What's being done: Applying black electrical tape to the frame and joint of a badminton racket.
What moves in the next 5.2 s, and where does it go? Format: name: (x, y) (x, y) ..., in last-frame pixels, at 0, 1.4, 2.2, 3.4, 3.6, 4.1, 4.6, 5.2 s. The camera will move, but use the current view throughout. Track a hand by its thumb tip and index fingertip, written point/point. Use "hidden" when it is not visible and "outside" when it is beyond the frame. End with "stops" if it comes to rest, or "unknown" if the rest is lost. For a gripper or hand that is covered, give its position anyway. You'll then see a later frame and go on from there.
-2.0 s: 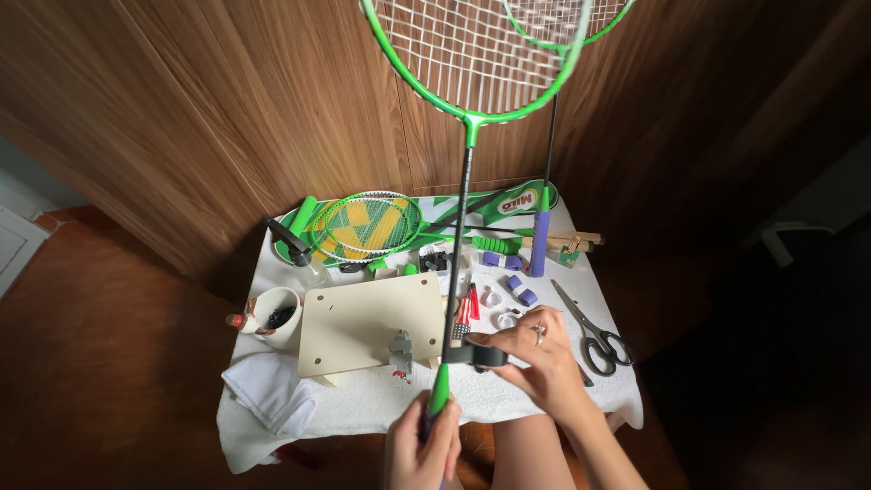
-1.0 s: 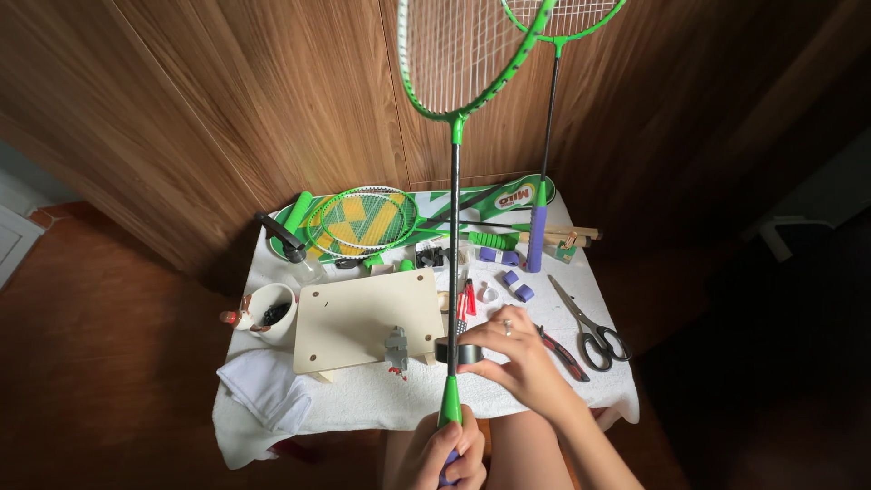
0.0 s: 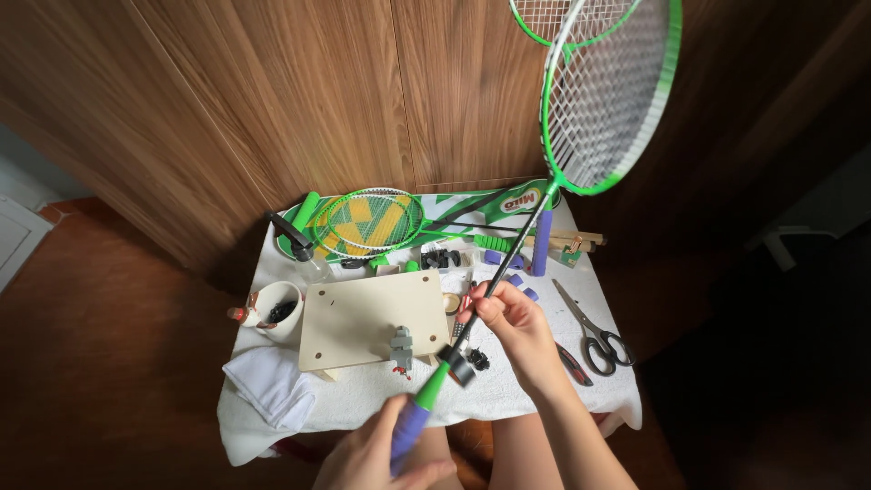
green badminton racket with purple grip: (524, 234) (482, 193) (471, 205) (433, 232) (428, 234) (490, 243) (482, 252) (461, 247)
roll of black electrical tape: (461, 369) (500, 343) (466, 340) (500, 371) (483, 366) (461, 359) (456, 365) (444, 333)
black-handled scissors: (592, 331) (592, 331) (592, 331) (592, 331) (592, 331) (592, 331) (596, 337) (591, 390)
left hand: (436, 454)/(415, 397) (439, 390)/(429, 387) (441, 411)/(455, 440) (579, 462)/(548, 412) (575, 465)/(557, 420) (462, 466)/(488, 439) (465, 464)/(483, 440) (475, 394)/(481, 382)
right hand: (480, 305)/(470, 302) (490, 374)/(498, 338) (460, 364)/(465, 344) (469, 302)/(448, 330) (496, 313)/(467, 304) (579, 373)/(577, 359) (600, 347)/(619, 334) (577, 380)/(561, 403)

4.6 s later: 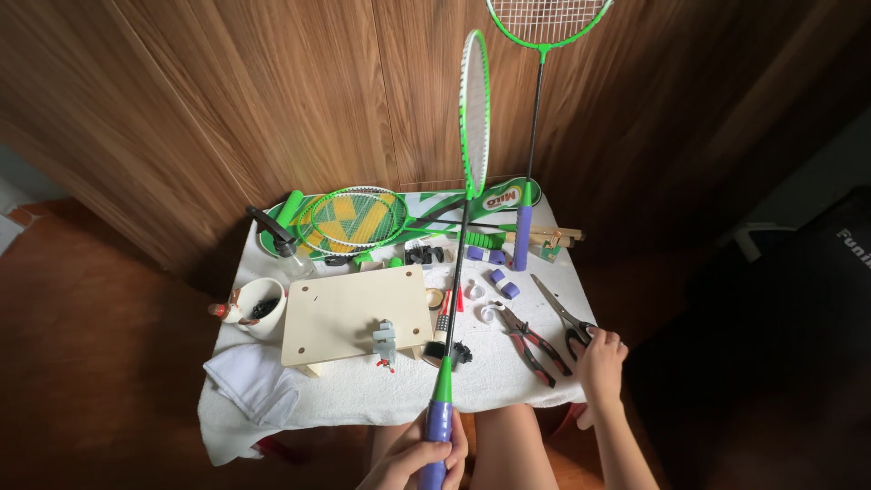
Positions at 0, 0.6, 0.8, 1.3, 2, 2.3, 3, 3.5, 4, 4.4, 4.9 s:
green badminton racket with purple grip: (463, 245) (442, 242) (446, 240) (448, 239) (449, 242) (448, 240) (443, 244) (441, 246) (448, 250) (454, 253) (406, 249)
roll of black electrical tape: (438, 354) (428, 324) (462, 315) (464, 311) (442, 318) (458, 317) (447, 311) (445, 320) (445, 330) (458, 341) (510, 348)
black-handled scissors: (568, 320) (550, 357) (530, 385) (508, 384) (490, 362) (487, 370) (473, 377) (490, 397) (496, 327) (489, 323) (533, 328)
left hand: (446, 447)/(464, 425) (456, 382)/(463, 372) (458, 370)/(464, 362) (457, 366)/(461, 359) (457, 368)/(460, 361) (453, 367)/(458, 363) (446, 370)/(448, 367) (442, 371)/(446, 365) (438, 391)/(444, 384) (432, 423)/(445, 407) (397, 412)/(413, 392)
right hand: (577, 341)/(594, 329) (555, 371)/(539, 393) (542, 398)/(517, 428) (526, 388)/(505, 422) (504, 377)/(477, 419) (495, 386)/(467, 424) (478, 388)/(459, 423) (502, 411)/(483, 442) (466, 354)/(478, 347) (461, 354)/(467, 348) (486, 370)/(508, 358)

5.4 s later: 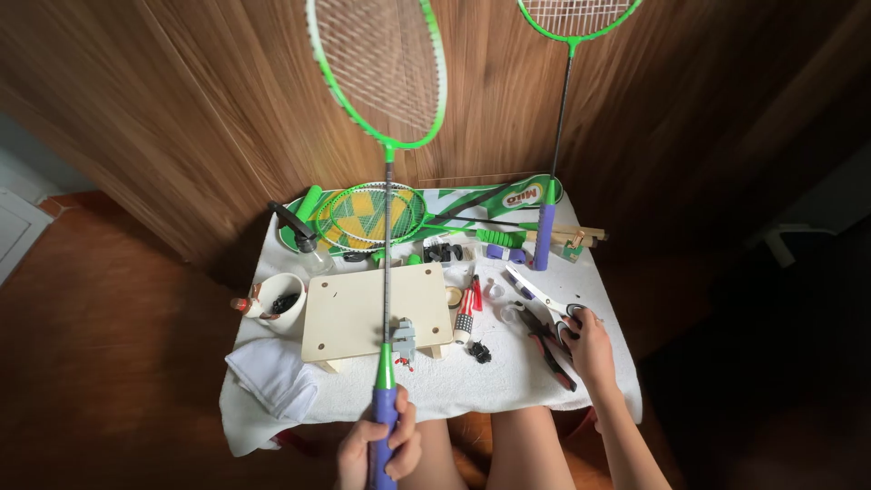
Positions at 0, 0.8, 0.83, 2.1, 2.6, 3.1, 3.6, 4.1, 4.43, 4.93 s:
green badminton racket with purple grip: (388, 225) (414, 224) (416, 224) (450, 240) (423, 290) (423, 299) (428, 298) (418, 301) stops
roll of black electrical tape: (541, 339) (568, 330) stops
black-handled scissors: (555, 308) (593, 329) stops
clear spray bottle with black trigger: (309, 245) (309, 245) (309, 245) (309, 245) (309, 245) (309, 245) (309, 245) (309, 245) (305, 247) (305, 209)
left hand: (377, 428)/(397, 407) (449, 465)/(460, 444) (452, 467)/(463, 445) (447, 480)/(459, 467) (443, 447)/(449, 438) (447, 443)/(452, 437) (446, 437)/(474, 425) (350, 367)/(356, 371) (324, 250)/(295, 234) (322, 205)/(303, 192)
right hand: (565, 329)/(577, 317) (567, 342)/(566, 329) (554, 343)/(546, 329) (470, 353)/(432, 363) (482, 436)/(457, 435) (486, 437)/(463, 436) (494, 435)/(473, 438) (530, 441)/(509, 432) (537, 430)/(525, 433) (550, 405)/(535, 398)

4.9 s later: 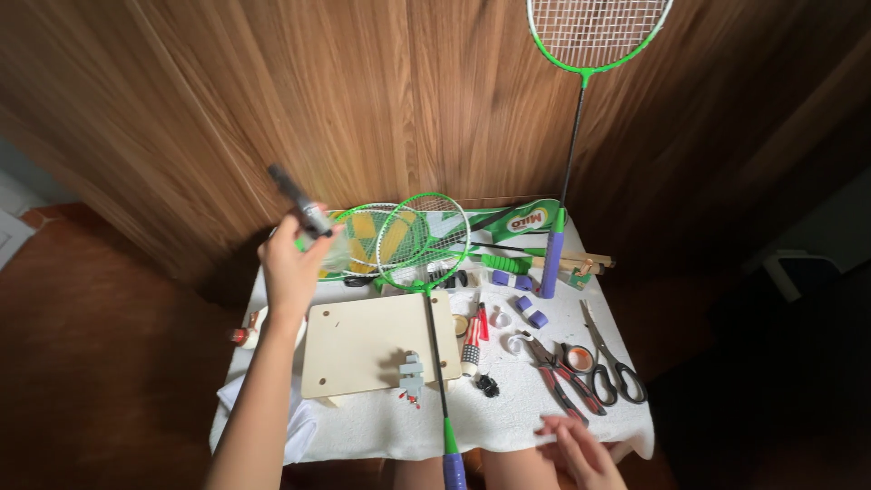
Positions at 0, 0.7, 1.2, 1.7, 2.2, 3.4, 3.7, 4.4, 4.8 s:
clear spray bottle with black trigger: (321, 234) (635, 447) (628, 461) (622, 473) (552, 462) (617, 441) (631, 465) (614, 435) (559, 461)
folded white cloth: (297, 419) (297, 419) (278, 400) (317, 403) (443, 388) (499, 435) (562, 467) (439, 385) (456, 394)
left hand: (333, 226)/(314, 212) (471, 444)/(471, 399) (283, 400)/(259, 418) (315, 418)/(301, 397) (442, 410)/(440, 382) (455, 428)/(448, 372) (462, 437)/(438, 350) (411, 366)/(444, 365) (426, 384)/(458, 378)
right hand: (563, 430)/(548, 421) (613, 464)/(635, 403) unknown

